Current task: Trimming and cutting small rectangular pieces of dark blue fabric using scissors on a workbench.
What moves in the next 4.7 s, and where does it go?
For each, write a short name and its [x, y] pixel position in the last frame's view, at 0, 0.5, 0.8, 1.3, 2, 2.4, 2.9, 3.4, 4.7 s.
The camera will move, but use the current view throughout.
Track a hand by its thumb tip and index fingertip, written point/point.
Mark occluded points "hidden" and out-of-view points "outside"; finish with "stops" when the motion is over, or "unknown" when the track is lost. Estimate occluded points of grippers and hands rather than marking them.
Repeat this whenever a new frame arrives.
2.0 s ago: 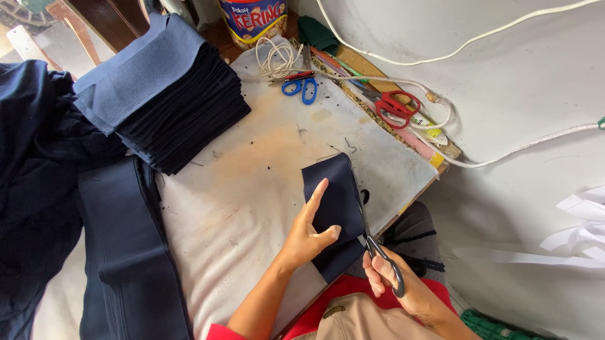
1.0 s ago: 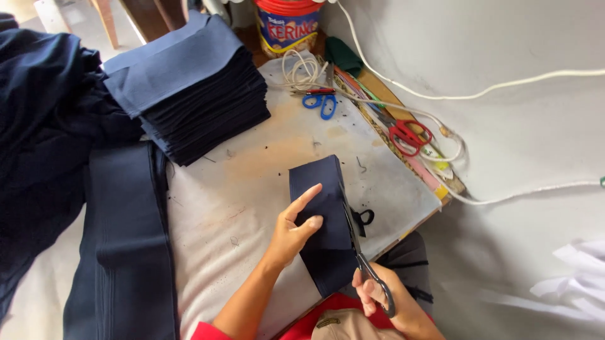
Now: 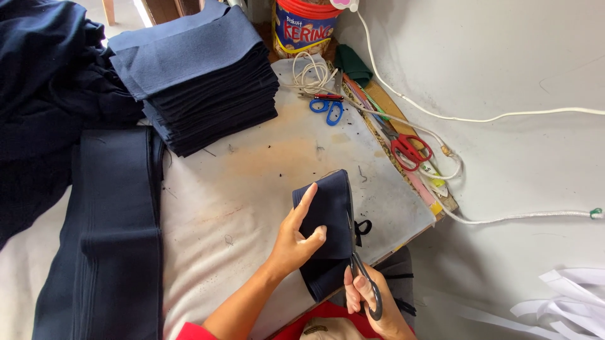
black tailor's scissors: [354, 255] [353, 255] [351, 258] [358, 255] [363, 248] [362, 248] [361, 248] [390, 176] [388, 172]
dark blue fabric piece: [328, 231] [327, 234] [324, 234] [331, 236] [338, 238] [338, 238] [335, 239] [287, 209] [333, 233]
left hand: [319, 229]/[315, 186] [322, 219]/[313, 187] [313, 219]/[313, 184] [320, 228]/[319, 187] [328, 238]/[333, 199] [326, 238]/[330, 196] [325, 235]/[328, 195] [268, 183]/[235, 153] [296, 197]/[309, 176]
right hand: [356, 275]/[344, 285] [347, 273]/[349, 290] [346, 282]/[344, 287] [357, 275]/[348, 287] [361, 270]/[343, 276] [357, 267]/[354, 285] [351, 266]/[353, 288] [392, 202]/[395, 188] [359, 234]/[349, 236]

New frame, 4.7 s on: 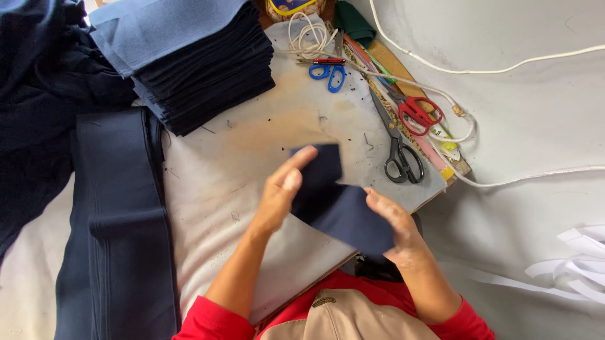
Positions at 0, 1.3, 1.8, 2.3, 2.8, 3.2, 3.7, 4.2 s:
dark blue fabric piece: [338, 206] [359, 248] [339, 230] [337, 234] [338, 236] [337, 236] [342, 237] [344, 240]
left hand: [298, 171]/[311, 149] [333, 196]/[347, 184] [332, 196]/[339, 176] [325, 197]/[341, 185] [323, 201]/[340, 191] [332, 200]/[345, 188] [333, 202]/[343, 194] [333, 206]/[344, 198]
right hand: [366, 206]/[356, 208] [444, 305]/[433, 318] [354, 190]/[351, 187] [351, 199]/[347, 197] [348, 199]/[345, 198] [347, 198]/[344, 195] [374, 199]/[376, 202] [375, 203]/[379, 196]

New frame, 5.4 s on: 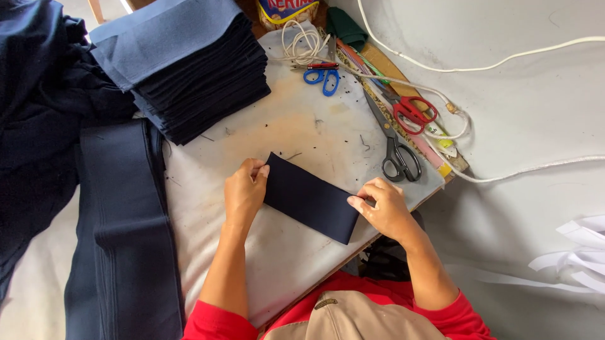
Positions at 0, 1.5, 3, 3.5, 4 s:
black tailor's scissors: [391, 139] [391, 139] [399, 213] [383, 233] [381, 232]
dark blue fabric piece: [310, 199] [301, 192] stops
left hand: [266, 169]/[264, 168] [349, 215]/[351, 186] [349, 211]/[348, 204] [351, 213]/[353, 210] [345, 220]/[349, 216]
right hand: [351, 199]/[359, 201] [352, 208]/[361, 197] [395, 238]/[399, 237] [376, 282]/[397, 259] [375, 274]/[403, 247]

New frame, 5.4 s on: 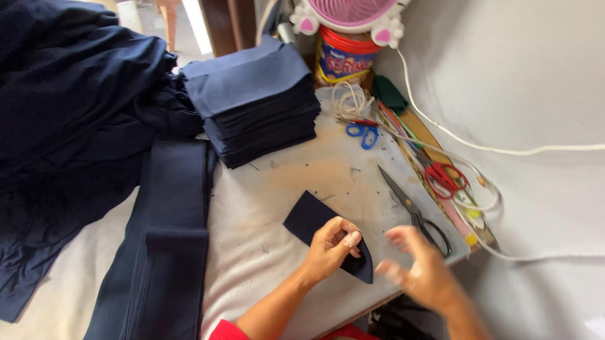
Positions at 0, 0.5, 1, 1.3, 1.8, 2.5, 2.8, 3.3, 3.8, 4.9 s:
dark blue fabric piece: [320, 227] [367, 164] [253, 54] [282, 84] [228, 35] [267, 65] [251, 44] [247, 73] [251, 76] [254, 86]
long dark blue fabric strip: [178, 196] [178, 196] [178, 196] [178, 196] [178, 196] [178, 196] [178, 196] [178, 196] [178, 196] [233, 200]
left hand: [357, 235]/[354, 237] [319, 208]/[320, 201] [334, 217]/[333, 209] [335, 215]/[335, 208] [333, 214]/[335, 206] [334, 213]/[334, 204] [336, 211]/[337, 204] [336, 213]/[336, 204] [336, 214]/[337, 201] [283, 223]/[278, 201]
right hand: [378, 266]/[387, 237] [383, 144]/[379, 132] [281, 16]/[288, 11] [303, 49]/[304, 41] outside [289, 36]/[285, 27] [267, 8]/outside [233, 87]/[227, 75] [228, 108]/[214, 101] [272, 215]/[273, 206]

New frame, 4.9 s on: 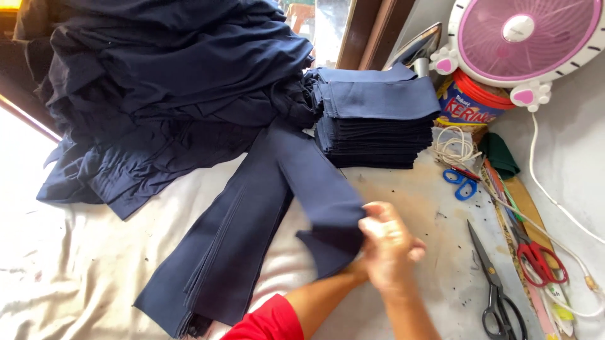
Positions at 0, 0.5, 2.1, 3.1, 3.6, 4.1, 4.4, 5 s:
long dark blue fabric strip: [321, 194] [399, 257] [428, 208] [431, 220] [429, 222] [430, 221] [431, 213] [428, 211]
left hand: [364, 233]/[365, 211] [395, 224]/[398, 210] [406, 243]/[404, 223] [412, 285]/[415, 273] [421, 298]/[426, 276] [433, 245]/[434, 249] [440, 260]/[440, 254] [434, 261]/[436, 256]
right hand: [358, 221]/[361, 213] [461, 272]/[459, 257] [429, 241]/[439, 229] [453, 259]/[448, 248] [447, 258]/[446, 249] [513, 164]/[505, 158] [535, 103]/[537, 106] [506, 94]/[559, 82]

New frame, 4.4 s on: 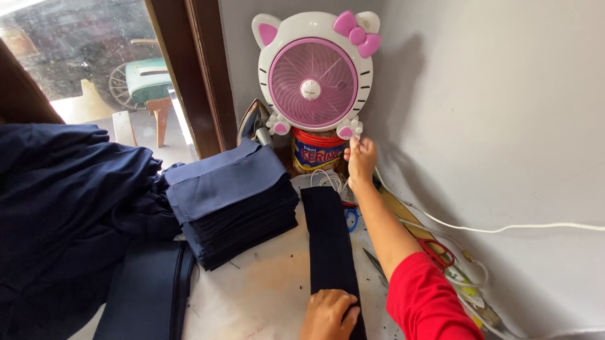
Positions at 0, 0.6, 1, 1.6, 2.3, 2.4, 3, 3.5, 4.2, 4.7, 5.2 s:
black tailor's scissors: [377, 266] [377, 266] [377, 266] [377, 266] [377, 266] [377, 266] [411, 297] [439, 336] outside outside outside
long dark blue fabric strip: [331, 260] [330, 257] [330, 257] [331, 255] [331, 256] [330, 256] [335, 270] [345, 278] [347, 279] [357, 284] [354, 284]
pink and white Hello Kitty fan: [312, 87] [312, 87] [327, 83] [328, 86] [328, 88] [328, 87] [328, 115] hidden hidden hidden hidden
left hand: [354, 307]/[352, 300] [352, 308]/[352, 302] [354, 310]/[352, 303] [354, 309]/[352, 303] [353, 310]/[352, 303] [354, 310]/[353, 302] [355, 307]/[354, 286] outside/[340, 324] outside outside outside
right hand: [354, 138]/[359, 138] [335, 136]/[360, 118] [349, 128]/[368, 108] [348, 126]/[366, 106] [348, 126]/[369, 105] [349, 125]/[370, 104] [410, 304]/[413, 293] outside outside outside outside

